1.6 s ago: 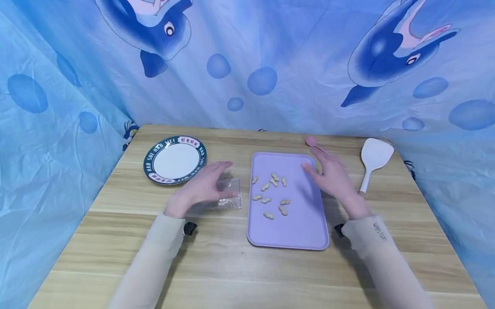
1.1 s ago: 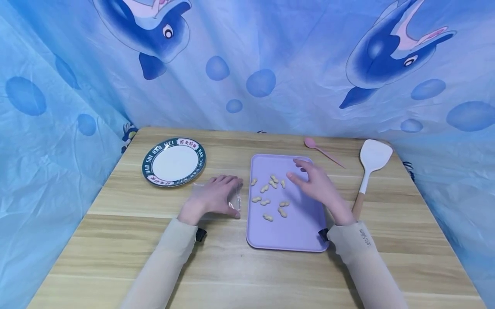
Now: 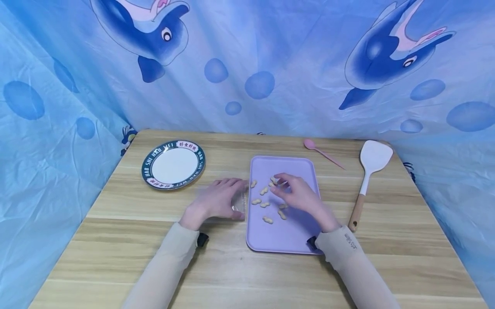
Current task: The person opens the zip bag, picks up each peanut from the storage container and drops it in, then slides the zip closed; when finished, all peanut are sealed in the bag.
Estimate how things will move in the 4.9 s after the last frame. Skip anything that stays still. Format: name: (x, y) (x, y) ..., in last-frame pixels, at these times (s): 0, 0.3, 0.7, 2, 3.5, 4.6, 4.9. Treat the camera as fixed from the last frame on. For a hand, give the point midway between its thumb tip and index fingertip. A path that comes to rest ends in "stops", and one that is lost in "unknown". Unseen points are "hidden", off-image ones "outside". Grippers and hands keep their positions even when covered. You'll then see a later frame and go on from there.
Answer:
clear plastic zip bag: (228, 202) (235, 199) (244, 196) (250, 202) (241, 205) (233, 206) (233, 206)
left hand: (242, 200) (249, 198) (255, 195) (258, 200) (255, 198) (249, 202) (248, 203)
right hand: (269, 185) (265, 187) (260, 191) (255, 199) (254, 201) (248, 207) (248, 208)

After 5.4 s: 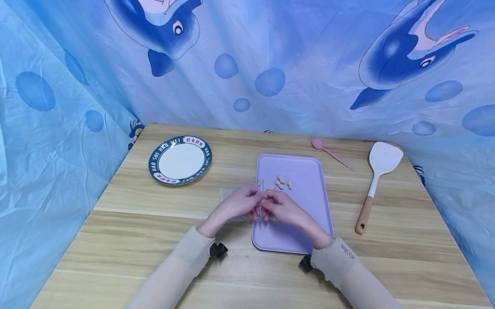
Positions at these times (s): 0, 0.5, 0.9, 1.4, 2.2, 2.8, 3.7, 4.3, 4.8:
clear plastic zip bag: (242, 204) (244, 204) (249, 210) (251, 208) (250, 206) (249, 206) (248, 206) (258, 204) (258, 205)
left hand: (258, 202) (258, 200) (256, 200) (250, 199) (242, 200) (240, 200) (247, 187) (261, 198) (262, 201)
right hand: (256, 206) (257, 202) (260, 201) (265, 201) (268, 201) (269, 201) (268, 203) stops

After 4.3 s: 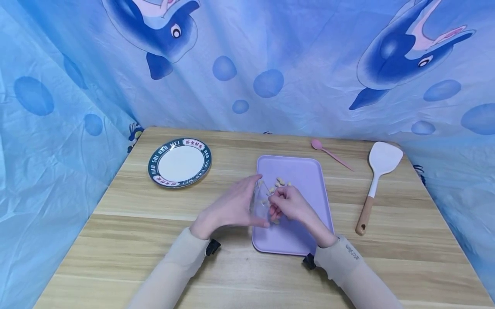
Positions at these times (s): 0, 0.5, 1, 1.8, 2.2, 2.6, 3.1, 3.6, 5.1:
right hand: (267, 203) (266, 205) (264, 206) (289, 178) (287, 185) (286, 188) (286, 189) (285, 184) (261, 202)

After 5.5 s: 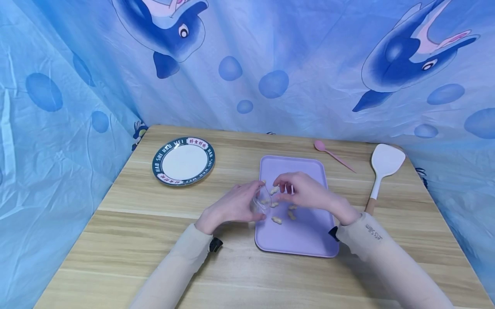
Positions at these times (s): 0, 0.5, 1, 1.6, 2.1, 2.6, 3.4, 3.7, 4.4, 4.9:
peanut in shell: (293, 207) (293, 207) (293, 207) (292, 206) (291, 202) (276, 196) hidden hidden hidden hidden
right hand: (271, 195) (287, 192) (291, 209) (291, 210) (289, 205) (276, 200) (265, 205) (265, 204) (276, 202) (285, 214)

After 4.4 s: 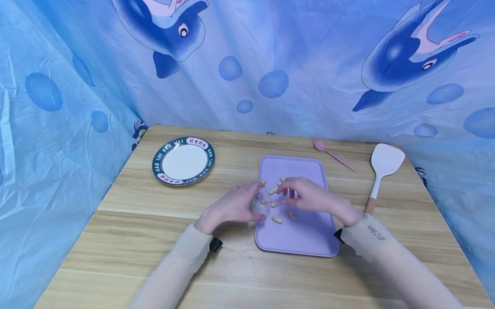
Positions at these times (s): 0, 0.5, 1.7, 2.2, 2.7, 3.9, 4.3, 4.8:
peanut in shell: (292, 215) (292, 215) (288, 209) (277, 200) (267, 201) hidden hidden hidden
right hand: (276, 201) (286, 213) (284, 214) (273, 203) (263, 205) (275, 190) (281, 178) (279, 181)

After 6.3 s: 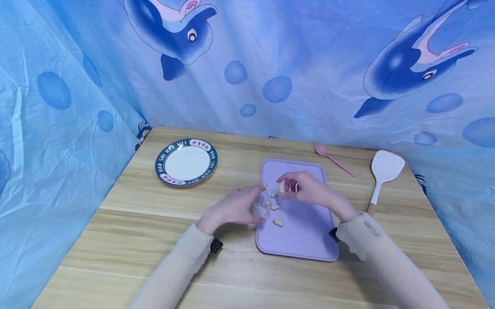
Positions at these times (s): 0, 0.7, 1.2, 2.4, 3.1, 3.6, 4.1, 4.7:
peanut in shell: (281, 185) (269, 204) hidden hidden hidden hidden hidden hidden
peanut in shell: (283, 189) (283, 189) (283, 189) (283, 189) (282, 189) (283, 188) (278, 186) (268, 202)
right hand: (276, 190) (265, 208) (265, 208) (281, 186) (279, 192) (279, 191) (274, 189) (263, 205)

